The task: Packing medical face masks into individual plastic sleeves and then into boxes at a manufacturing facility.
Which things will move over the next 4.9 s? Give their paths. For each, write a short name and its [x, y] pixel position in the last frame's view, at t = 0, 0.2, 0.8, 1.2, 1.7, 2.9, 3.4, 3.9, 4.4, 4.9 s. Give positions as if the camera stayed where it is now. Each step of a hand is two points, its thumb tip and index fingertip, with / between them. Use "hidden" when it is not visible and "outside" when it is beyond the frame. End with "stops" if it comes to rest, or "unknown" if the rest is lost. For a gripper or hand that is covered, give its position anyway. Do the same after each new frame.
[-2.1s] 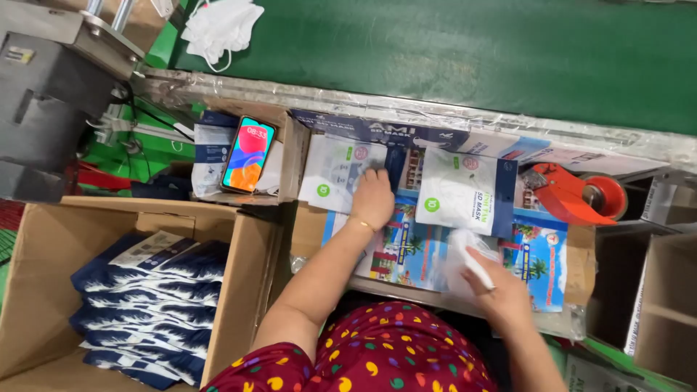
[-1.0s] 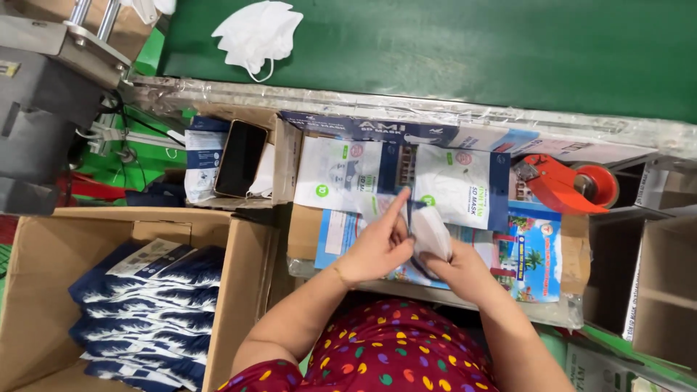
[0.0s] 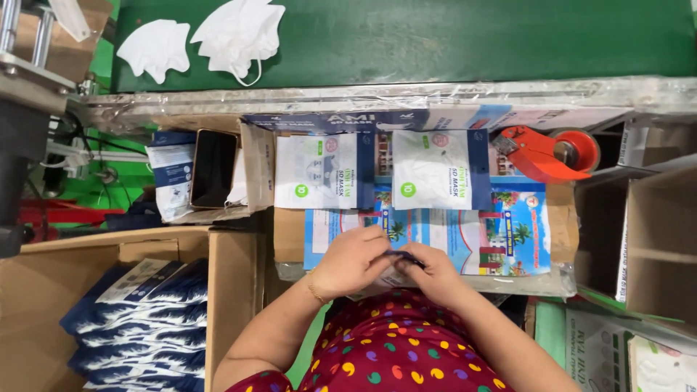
white and navy mask sleeve: [394, 270] [410, 216] [437, 162] [437, 159] [435, 159] [454, 173] stops
bunch of white face masks: [240, 36] [240, 36] [240, 36] [240, 36] [240, 36] [394, 217] [419, 239] [516, 333] [402, 244] [414, 227]
white and navy mask sleeve: [323, 171] [323, 171] [323, 171] [323, 171] [323, 171] [323, 171] [323, 171] [324, 165] [329, 169] [366, 198]
left hand: [387, 261]/[385, 252] [385, 210]/[376, 179] [420, 203]/[431, 175] [415, 194]/[427, 165] [414, 216]/[417, 166] [375, 234]/[382, 206] [408, 254]/[428, 209] [365, 174]/[360, 155] [367, 169]/[363, 159] [393, 237]/[386, 231]
right hand: [403, 262]/[397, 256] [441, 210]/[442, 214] [455, 169]/[455, 150] [441, 202]/[435, 172] [442, 205]/[437, 172] [414, 259]/[431, 200] [409, 258]/[442, 212] [446, 274]/[434, 251] [435, 265]/[407, 240] [415, 227]/[421, 210]

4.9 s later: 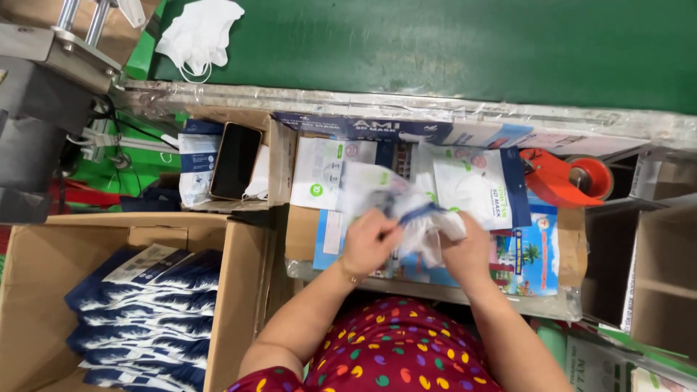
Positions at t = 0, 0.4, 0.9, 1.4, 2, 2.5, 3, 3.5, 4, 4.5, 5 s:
white and navy mask sleeve: [387, 201] [407, 253] [412, 263] [441, 257] hidden hidden hidden hidden hidden hidden hidden
stack of filled mask packs: [468, 185] [468, 185] [468, 185] [468, 185] [479, 189] outside outside outside outside outside hidden
left hand: [408, 243]/[402, 237] [416, 227]/[409, 205] [421, 244]/[414, 235] [433, 240]/[432, 227] [429, 212]/[416, 152] [477, 366]/[531, 325] [511, 348]/[553, 312] [571, 383]/[623, 364] outside outside outside
right hand: [428, 235]/[436, 219] [430, 264]/[428, 254] [423, 282]/[423, 266] [463, 253]/[462, 248] [475, 212]/[528, 170] [587, 354]/[585, 336] outside outside outside outside outside

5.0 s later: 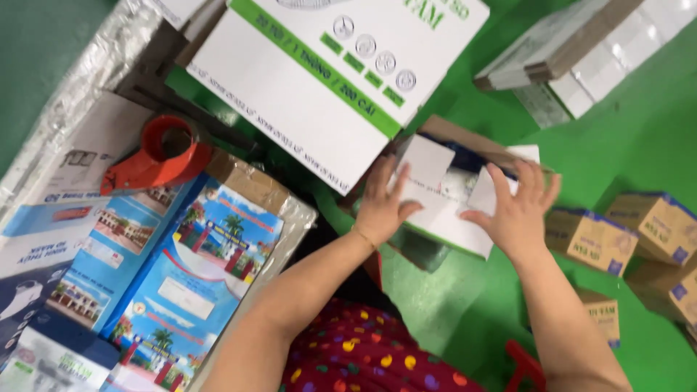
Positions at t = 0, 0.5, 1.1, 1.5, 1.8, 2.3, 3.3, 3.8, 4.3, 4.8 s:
white and green cardboard box: [457, 194] [442, 209] [439, 204] [434, 203] [438, 205] [453, 212] [460, 205] [433, 212] [435, 217] [443, 216]
orange tape dispenser: [159, 158] [159, 158] [159, 158] [159, 158] [159, 158] [159, 158] [479, 247] [488, 215] [474, 212] [466, 211]
left hand: [422, 211]/[404, 169] [423, 247]/[430, 188] [410, 240]/[426, 180] [427, 252]/[435, 190] [427, 258]/[439, 197] [433, 256]/[441, 208] [442, 250]/[458, 202] [433, 251]/[440, 196] [432, 185]/[436, 196] [393, 167]/[389, 163]
right hand: [459, 219]/[494, 165] [451, 224]/[449, 197] [445, 187]/[456, 156] [431, 176]/[439, 149] [426, 161]/[439, 152] [430, 174]/[432, 157] [506, 274]/[491, 234] [503, 225]/[499, 200] [492, 226]/[486, 199] [479, 220]/[477, 203]

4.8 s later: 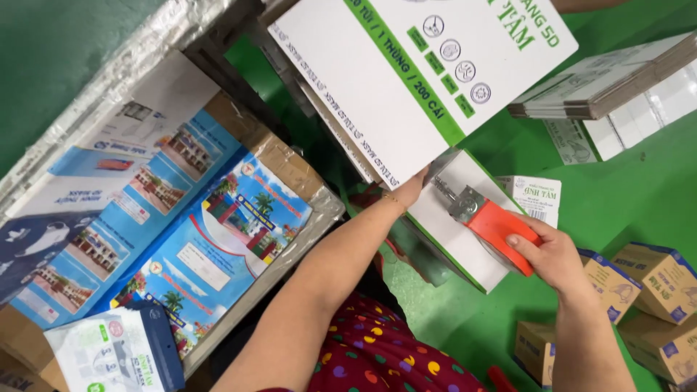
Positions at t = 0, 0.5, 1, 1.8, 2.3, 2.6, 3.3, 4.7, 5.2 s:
white and green cardboard box: [463, 223] [465, 219] [473, 221] [540, 204] [576, 204] stops
orange tape dispenser: [495, 225] [502, 226] [546, 300] [577, 282] [533, 233] [528, 229] [679, 258] [153, 165] [153, 165]
white and green cardboard box: [419, 65] [419, 65] [419, 65] [419, 65] [419, 65] [457, 64] [476, 269] [478, 221] [451, 188]
left hand: [428, 164]/[423, 158] [463, 242]/[468, 182] [452, 243]/[457, 187] [494, 206]/[501, 175] [405, 180]/[355, 80] [424, 165]/[419, 127] [414, 246]/[422, 246] [426, 254]/[430, 256] [392, 237]/[400, 236]
right hand: [510, 238]/[509, 219] [515, 237]/[517, 219] [549, 304]/[555, 289] [586, 280]/[581, 260] [533, 243]/[551, 221] [528, 238]/[539, 219] [623, 278]/[660, 242] [503, 277]/[562, 262] [485, 240]/[481, 226]

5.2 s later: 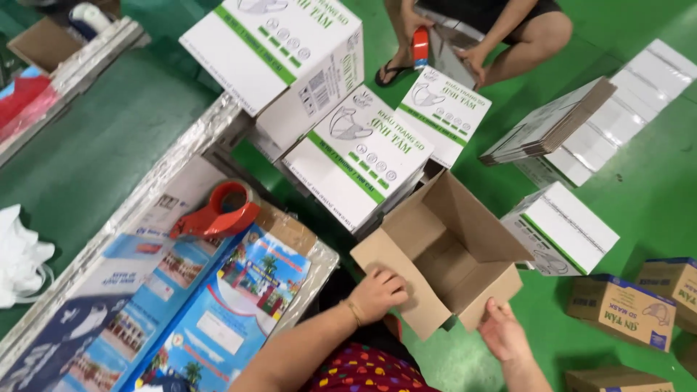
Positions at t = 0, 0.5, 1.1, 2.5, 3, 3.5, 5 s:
white and green cardboard box: [441, 253] [435, 254] [421, 246] stops
bunch of white face masks: [22, 256] [22, 256] hidden [124, 351] [168, 386] [180, 389] outside
left hand: [395, 303]/[401, 300] [410, 296]/[432, 280] [368, 314]/[373, 290] [173, 353]/[154, 322] [217, 371]/[169, 339] outside [186, 389]/[182, 391]
right hand: [492, 298]/[488, 287] [470, 286]/[488, 274] [424, 291]/[438, 260] [194, 317]/[196, 283] [248, 355]/[228, 320] [246, 345]/[232, 336] [201, 375]/[198, 363]

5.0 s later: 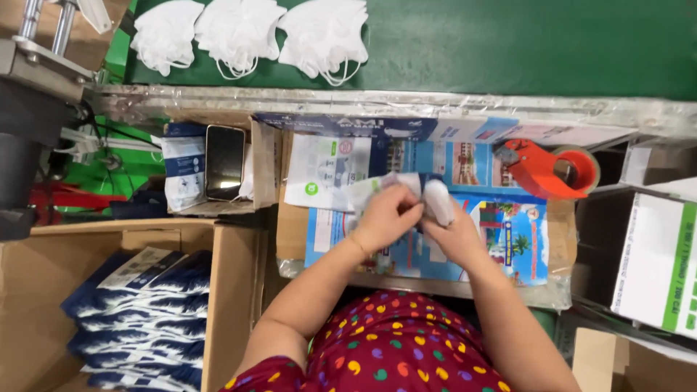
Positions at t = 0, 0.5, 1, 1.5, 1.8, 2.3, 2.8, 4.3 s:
bunch of white face masks: [438, 203] [438, 225] hidden hidden hidden hidden hidden hidden
white and navy mask sleeve: [390, 196] [406, 245] [412, 249] [502, 227] [501, 217] stops
bunch of white face masks: [323, 38] [323, 38] [323, 38] [428, 34] [476, 125] [411, 209] [409, 220] [453, 224]
white and navy mask sleeve: [333, 171] [333, 171] [333, 171] [333, 171] [333, 171] [333, 171] [333, 171] [420, 227]
left hand: [420, 210]/[413, 207] [434, 240]/[425, 221] [434, 230]/[425, 224] [422, 70]/[410, 20] [435, 154]/[440, 133] [401, 233]/[411, 185] [402, 231]/[422, 198] [430, 221]/[428, 179]
right hand: [432, 215]/[436, 204] [428, 256]/[421, 249] [434, 235]/[432, 227] [523, 250]/[566, 235] [498, 223]/[542, 185] [422, 231]/[425, 210] [405, 233]/[412, 207] [430, 245]/[428, 228]

